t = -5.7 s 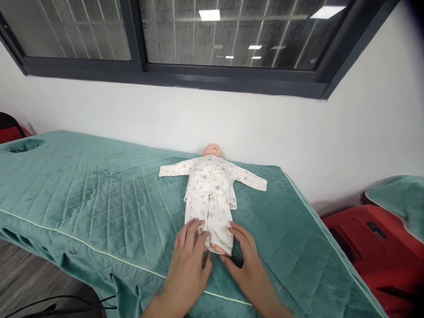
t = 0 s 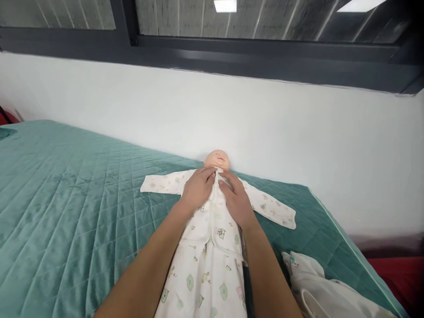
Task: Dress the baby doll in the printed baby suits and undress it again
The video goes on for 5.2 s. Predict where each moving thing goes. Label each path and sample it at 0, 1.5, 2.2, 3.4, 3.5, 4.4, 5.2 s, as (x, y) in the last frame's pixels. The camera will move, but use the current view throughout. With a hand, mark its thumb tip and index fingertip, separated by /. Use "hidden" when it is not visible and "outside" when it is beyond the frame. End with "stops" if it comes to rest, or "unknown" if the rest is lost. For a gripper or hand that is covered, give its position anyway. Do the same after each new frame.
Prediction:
white printed baby shirt: (215, 201) (212, 207) (211, 204) (210, 179) (210, 178) (236, 185) (252, 209)
left hand: (214, 173)/(220, 169) (221, 180)/(215, 189) (213, 208)/(216, 205) (188, 190)/(190, 188) (187, 190)/(191, 190) (184, 187)/(182, 192) (162, 176)/(163, 171)
right hand: (222, 181)/(219, 174) (219, 194)/(223, 184) (217, 208)/(226, 185) (210, 203)/(218, 203) (211, 202)/(216, 205) (241, 199)/(238, 187) (256, 196)/(248, 178)

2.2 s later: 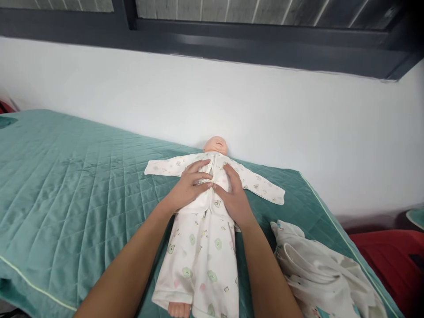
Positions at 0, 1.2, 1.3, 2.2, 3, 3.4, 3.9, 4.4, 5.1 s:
baby doll: (211, 184) (211, 184) (211, 184) (211, 184) (211, 184) (211, 184) (211, 184) (211, 172) (216, 174)
white printed baby shirt: (210, 185) (209, 164) (209, 162) (233, 169) (247, 190) (248, 199) (252, 189) (181, 182) (187, 183)
left hand: (212, 182)/(214, 181) (189, 169)/(191, 168) (189, 170)/(192, 170) (186, 169)/(183, 174) (165, 159)/(165, 155) (183, 163)/(188, 154) (177, 156)/(177, 156) (176, 156)/(177, 157) (170, 164)/(176, 157)
right hand: (215, 183)/(224, 164) (210, 178)/(216, 179) (211, 178)/(215, 180) (237, 177)/(235, 168) (251, 176)/(245, 161) (238, 173)/(234, 163) (231, 160)/(227, 150) (182, 166)/(180, 161) (190, 162)/(193, 158)

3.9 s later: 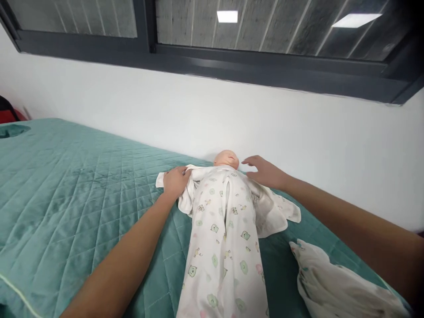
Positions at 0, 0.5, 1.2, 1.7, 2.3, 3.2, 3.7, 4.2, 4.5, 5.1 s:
baby doll: (225, 187) (222, 187) (228, 189) (227, 192) (230, 188) (230, 188) (222, 188) (215, 184) stops
white printed baby shirt: (263, 205) (187, 194) (192, 199) (194, 200) (198, 204) (281, 208) (285, 219) (286, 213) stops
left hand: (189, 170)/(188, 169) (187, 170)/(188, 170) (181, 177)/(187, 170) (182, 178)/(186, 171) (186, 181)/(191, 171) (216, 182)/(227, 176) (266, 195)/(264, 191) (257, 194)/(258, 188) (262, 202)/(262, 195) (261, 197)/(261, 188)
right hand: (244, 175)/(239, 165) (194, 180)/(191, 174) (203, 176)/(205, 172) (201, 178)/(204, 172) (258, 190)/(250, 178) (268, 194)/(267, 185) (271, 196)/(265, 185) (283, 198)/(275, 187) (275, 194)/(270, 188) (282, 199)/(273, 189)

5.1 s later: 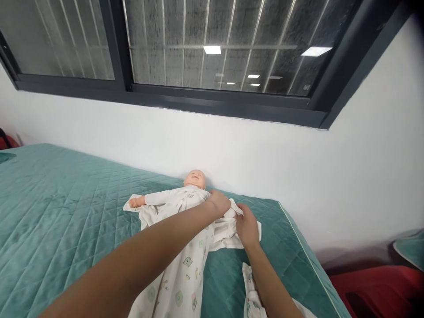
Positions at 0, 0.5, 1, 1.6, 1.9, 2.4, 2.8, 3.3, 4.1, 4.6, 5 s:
baby doll: (185, 202) (182, 199) (178, 196) (181, 201) (182, 206) (189, 203) stops
white printed baby shirt: (225, 231) (224, 231) (222, 229) (223, 231) (216, 231) (218, 235) stops
white printed baby pants: (179, 269) (179, 269) (179, 269) (179, 269) (179, 269) (179, 269) (179, 269) (165, 262) (159, 270) (158, 275) (156, 295)
left hand: (221, 214)/(224, 205) (218, 205)/(220, 202) (212, 200)/(216, 195) (218, 209)/(220, 200) (198, 196)/(197, 192) (160, 196)/(162, 206) (161, 193)/(165, 200) (172, 198)/(174, 193) (168, 201)/(166, 205) (164, 201)/(160, 210) (147, 223)/(148, 228)
right hand: (240, 215)/(234, 205) (242, 216)/(235, 208) (243, 213)/(238, 209) (237, 214)/(237, 206) (236, 216)/(234, 203) (228, 217)/(221, 201) (210, 209)/(203, 191) (184, 200)/(195, 193) (179, 203)/(187, 212) (187, 200)/(193, 219) (194, 202)/(196, 221)

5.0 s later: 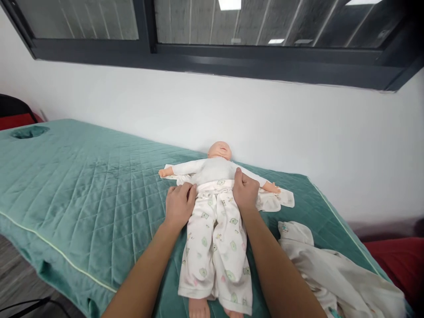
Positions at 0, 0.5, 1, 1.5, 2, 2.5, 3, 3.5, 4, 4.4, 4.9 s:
white printed baby pants: (215, 240) (214, 244) (217, 239) (214, 235) (217, 242) (216, 243) (215, 232) (215, 238) (216, 241) (213, 247) (212, 262)
left hand: (194, 187)/(193, 192) (193, 201)/(198, 191) (195, 194)/(201, 186) (195, 191)/(201, 184) (194, 207)/(200, 199) (195, 202)/(201, 196) (197, 195)/(204, 190) (193, 213)/(204, 202) (186, 241)/(193, 244) (186, 237)/(194, 235) (195, 266)/(198, 251)
right hand: (238, 169)/(241, 187) (244, 184)/(249, 203) (236, 196)/(239, 189) (230, 198)/(237, 193) (245, 209)/(244, 209) (238, 218)/(240, 220) (228, 218)/(234, 211) (236, 226)/(244, 232) (235, 232)/(234, 227) (226, 279)/(227, 259) outside/(233, 274)

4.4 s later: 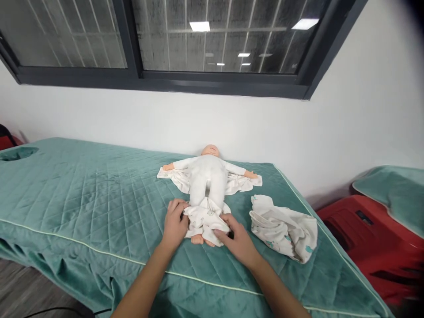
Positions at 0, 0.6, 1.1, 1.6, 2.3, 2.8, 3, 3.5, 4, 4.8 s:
baby doll: (209, 172) (209, 172) (209, 172) (209, 172) (209, 172) (209, 172) (209, 172) (209, 172) (208, 170) (141, 156)
white printed baby pants: (206, 222) (205, 226) (207, 254) (221, 228) (227, 267) (202, 238) (186, 224) (166, 220) stops
left hand: (185, 213)/(191, 211) (193, 222)/(194, 216) (200, 264)/(207, 245) (209, 200)/(191, 189) unknown
right hand: (214, 230)/(215, 220) (216, 242)/(218, 223) (230, 262)/(225, 249) (237, 183)/(226, 209) unknown

